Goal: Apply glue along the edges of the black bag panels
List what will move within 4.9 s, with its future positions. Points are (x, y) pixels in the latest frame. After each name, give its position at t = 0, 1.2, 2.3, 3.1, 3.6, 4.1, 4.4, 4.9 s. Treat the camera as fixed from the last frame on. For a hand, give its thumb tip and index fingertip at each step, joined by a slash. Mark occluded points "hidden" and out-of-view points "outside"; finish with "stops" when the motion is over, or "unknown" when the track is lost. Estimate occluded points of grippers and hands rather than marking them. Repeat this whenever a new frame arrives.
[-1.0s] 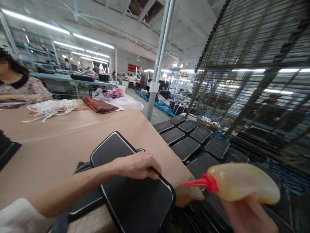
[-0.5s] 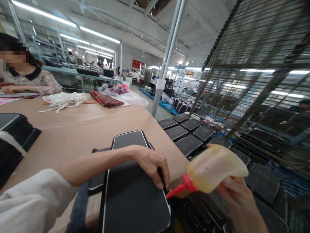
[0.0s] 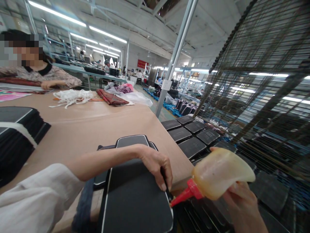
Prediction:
glue squeeze bottle with red nozzle: (220, 175) (227, 177) (225, 181) (225, 183) (226, 184) (217, 177) (212, 174) (207, 172)
black bag panel with white edging: (136, 188) (138, 182) (140, 172) (133, 164) (129, 166) (129, 171) (126, 173) (126, 177)
left hand: (164, 192)/(169, 198) (163, 161)/(158, 161) (163, 151)/(159, 153) (157, 143)/(152, 144) (154, 139)/(150, 141) (153, 138)/(149, 141) (151, 139)/(147, 141) (150, 142)/(146, 145)
right hand: (228, 179)/(220, 155) (224, 185)/(230, 185) (220, 188)/(225, 183) unknown

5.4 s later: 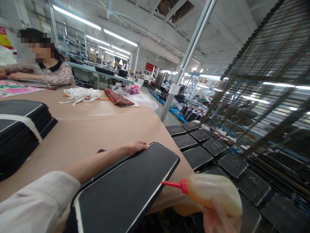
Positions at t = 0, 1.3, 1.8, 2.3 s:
glue squeeze bottle with red nozzle: (212, 192) (192, 184) (191, 186) (197, 183)
black bag panel with white edging: (127, 184) (132, 174) (133, 180) (136, 174)
left hand: (153, 148)/(148, 150) (140, 141)/(139, 141) (134, 153)/(129, 139) (136, 156)/(132, 145)
right hand: (210, 197)/(219, 190) (188, 190)/(196, 186) (190, 192)/(193, 191) (195, 188)/(200, 181)

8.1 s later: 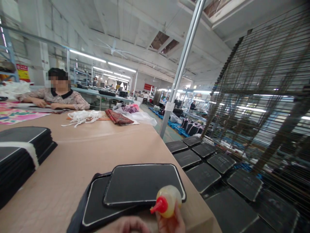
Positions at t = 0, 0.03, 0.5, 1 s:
glue squeeze bottle with red nozzle: (168, 200) (168, 200) (168, 199) (232, 216)
black bag panel with white edging: (144, 183) (144, 183) (144, 180) (135, 176)
left hand: (141, 227)/(146, 212) (141, 227)/(146, 212) (153, 164)/(158, 158) (148, 161)/(156, 161)
right hand: (176, 201)/(168, 195) (176, 200)/(168, 195) (178, 200)/(168, 192) (243, 222)/(238, 210)

